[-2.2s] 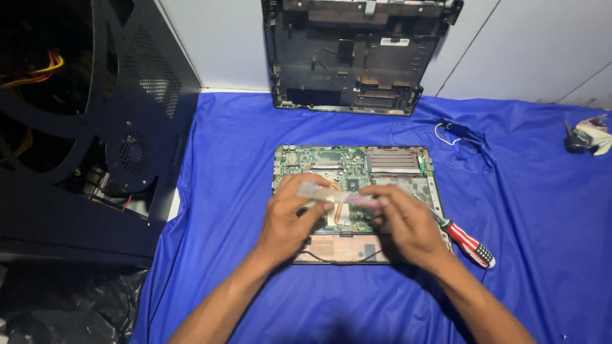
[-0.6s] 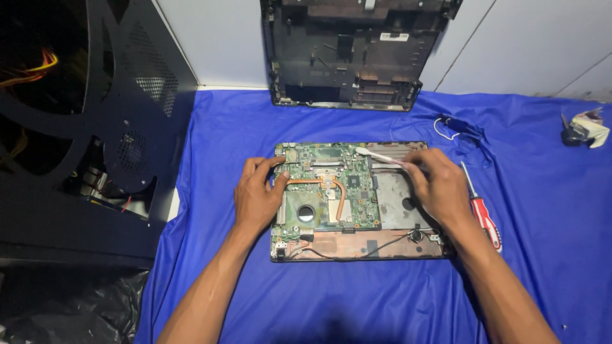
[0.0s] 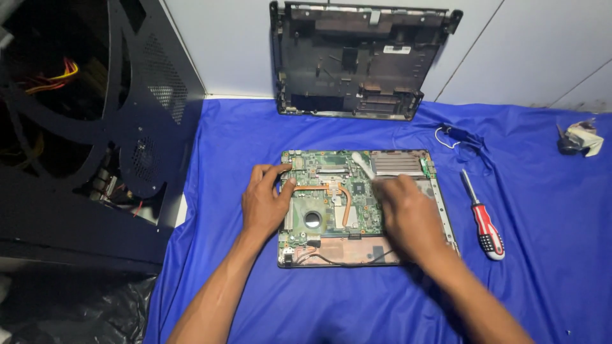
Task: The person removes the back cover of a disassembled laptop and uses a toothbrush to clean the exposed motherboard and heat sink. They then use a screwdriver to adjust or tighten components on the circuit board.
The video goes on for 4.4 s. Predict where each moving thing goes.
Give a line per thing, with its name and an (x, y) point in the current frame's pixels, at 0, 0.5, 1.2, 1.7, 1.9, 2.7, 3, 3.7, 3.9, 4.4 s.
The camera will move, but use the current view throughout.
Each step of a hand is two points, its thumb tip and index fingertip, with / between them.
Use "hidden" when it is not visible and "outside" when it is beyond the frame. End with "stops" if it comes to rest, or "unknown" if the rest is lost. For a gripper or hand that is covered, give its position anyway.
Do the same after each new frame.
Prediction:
pink and white toothbrush: (369, 172) (363, 176) (374, 175) (379, 194) (402, 182) (334, 180) (340, 172) (318, 171) (314, 180) (309, 162)
left hand: (291, 182)/(289, 169) (292, 182)/(290, 168) (291, 182)/(290, 167) (292, 181)/(290, 166) (291, 180)/(290, 167) (282, 178)/(283, 159) (280, 177)/(278, 161) stops
right hand: (384, 198)/(377, 191) (373, 211)/(371, 197) (377, 217)/(379, 200) (390, 222)/(392, 212) (419, 192)/(410, 186) (355, 180)/(345, 177) (361, 175)/(348, 172) (327, 209)/(323, 190) (320, 220)/(315, 201) (339, 184)/(319, 169)

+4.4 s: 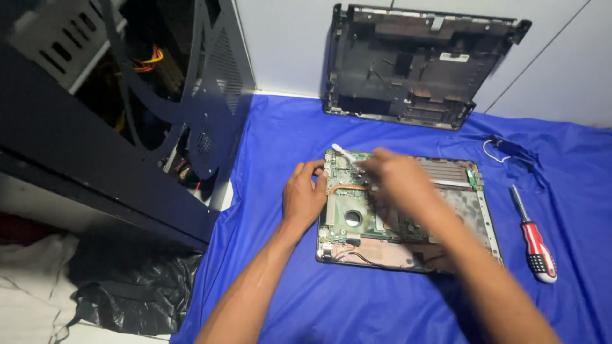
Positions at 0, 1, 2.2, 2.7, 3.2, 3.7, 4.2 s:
pink and white toothbrush: (354, 162) (340, 174) (352, 193) (339, 238) (366, 235) (409, 219) (429, 229)
right hand: (382, 187)/(363, 170) (353, 207)/(350, 192) (380, 199)/(368, 194) (371, 242)/(362, 240) (394, 243)/(378, 241) (440, 230)/(421, 221) (462, 236)/(443, 230)

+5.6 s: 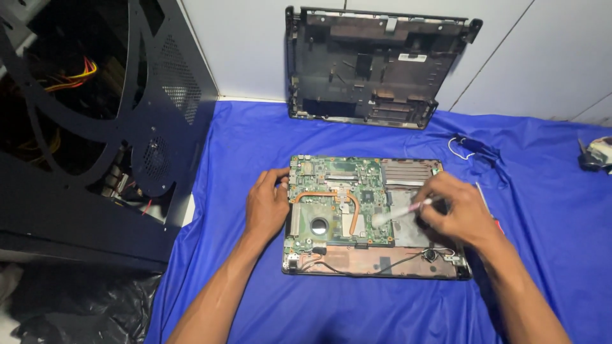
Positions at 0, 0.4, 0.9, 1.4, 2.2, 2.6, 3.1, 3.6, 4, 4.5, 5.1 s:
pink and white toothbrush: (409, 208) (401, 192) (398, 178) (395, 179) (393, 178) (383, 188) (383, 181) (383, 212) (386, 212) (383, 176) (392, 172)
right hand: (419, 208)/(418, 203) (422, 196)/(420, 193) (416, 186)/(416, 179) (414, 191)/(405, 181) (412, 202)/(407, 194) (382, 223)/(385, 213) (383, 213)/(389, 201) (382, 253)/(384, 242) (386, 246)/(390, 237) (391, 204)/(392, 193) (409, 184)/(401, 173)

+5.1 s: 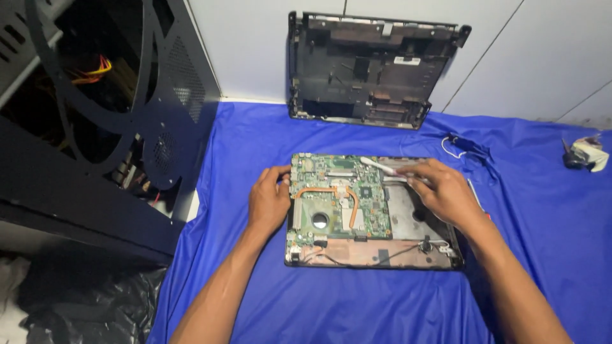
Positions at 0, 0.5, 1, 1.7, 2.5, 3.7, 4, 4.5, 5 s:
pink and white toothbrush: (394, 171) (400, 175) (399, 172) (431, 170) (444, 212) (412, 182) (415, 182) (401, 237) (390, 247)
opened laptop with exposed motherboard: (371, 210) (371, 210) (371, 210) (371, 210) (372, 230) (361, 191) (359, 185) stops
left hand: (286, 183)/(292, 170) (286, 183)/(291, 169) (286, 182)/(292, 168) (282, 176)/(286, 164) (351, 181)/(331, 168) (317, 184)/(295, 199) (317, 176)/(295, 182) (305, 178)/(298, 182) (304, 177)/(298, 180)
right hand: (410, 182)/(402, 172) (414, 178)/(409, 173) (414, 178)/(408, 174) (444, 178)/(443, 172) (448, 223)/(467, 251) (413, 201)/(414, 191) (415, 196)/(420, 180) (417, 202)/(434, 215) (398, 215)/(416, 225)

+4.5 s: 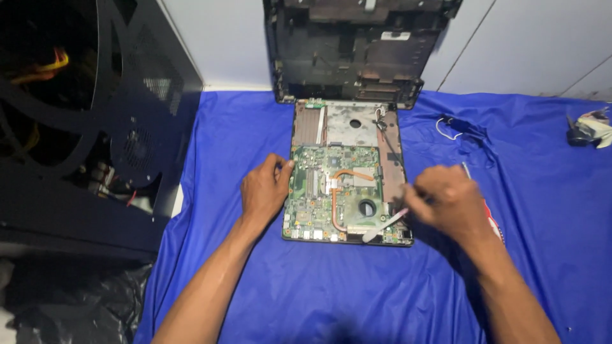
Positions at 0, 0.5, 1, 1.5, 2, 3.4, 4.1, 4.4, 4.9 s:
pink and white toothbrush: (390, 222) (379, 232) (372, 226) (393, 222) (414, 185) (295, 140) (308, 142) stops
screwdriver with red, white and black handle: (489, 214) (489, 214) (489, 214) (489, 214) hidden (479, 216) (424, 113) (367, 149) (363, 149)
left hand: (292, 166)/(286, 170) (291, 165)/(285, 168) (290, 164)/(284, 168) (289, 166)/(284, 169) (340, 207)/(335, 195) (287, 171)/(287, 177) (326, 188)/(295, 178) stops
right hand: (407, 186)/(423, 198) (386, 200)/(405, 209) (387, 188)/(405, 205) (407, 184)/(426, 200) (438, 163)/(449, 183) (468, 233)/(485, 204) (426, 106)/(466, 71) (370, 147)/(389, 107) (365, 150)/(384, 113)

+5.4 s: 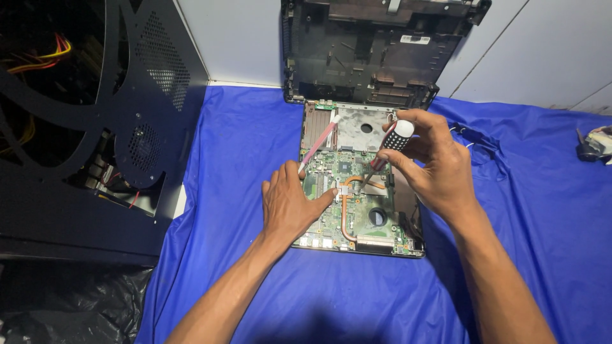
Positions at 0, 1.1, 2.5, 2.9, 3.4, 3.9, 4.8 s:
pink and white toothbrush: (319, 142) (320, 142) (317, 148) (345, 154) (373, 124) hidden hidden
screwdriver with red, white and black handle: (383, 156) (381, 159) (386, 160) (383, 168) (398, 154) (393, 159) (385, 159)
left hand: (334, 193)/(302, 179) (333, 192)/(301, 179) (332, 190)/(299, 176) (340, 161)/(338, 123) (412, 142)/(417, 111) (399, 138)/(404, 111) (398, 139)/(401, 114)
right hand: (379, 155)/(403, 119) (378, 156)/(397, 125) (399, 145)/(399, 118) (395, 154)/(386, 129) (440, 167)/(456, 126) (453, 180)/(465, 150) (392, 224)/(394, 182)

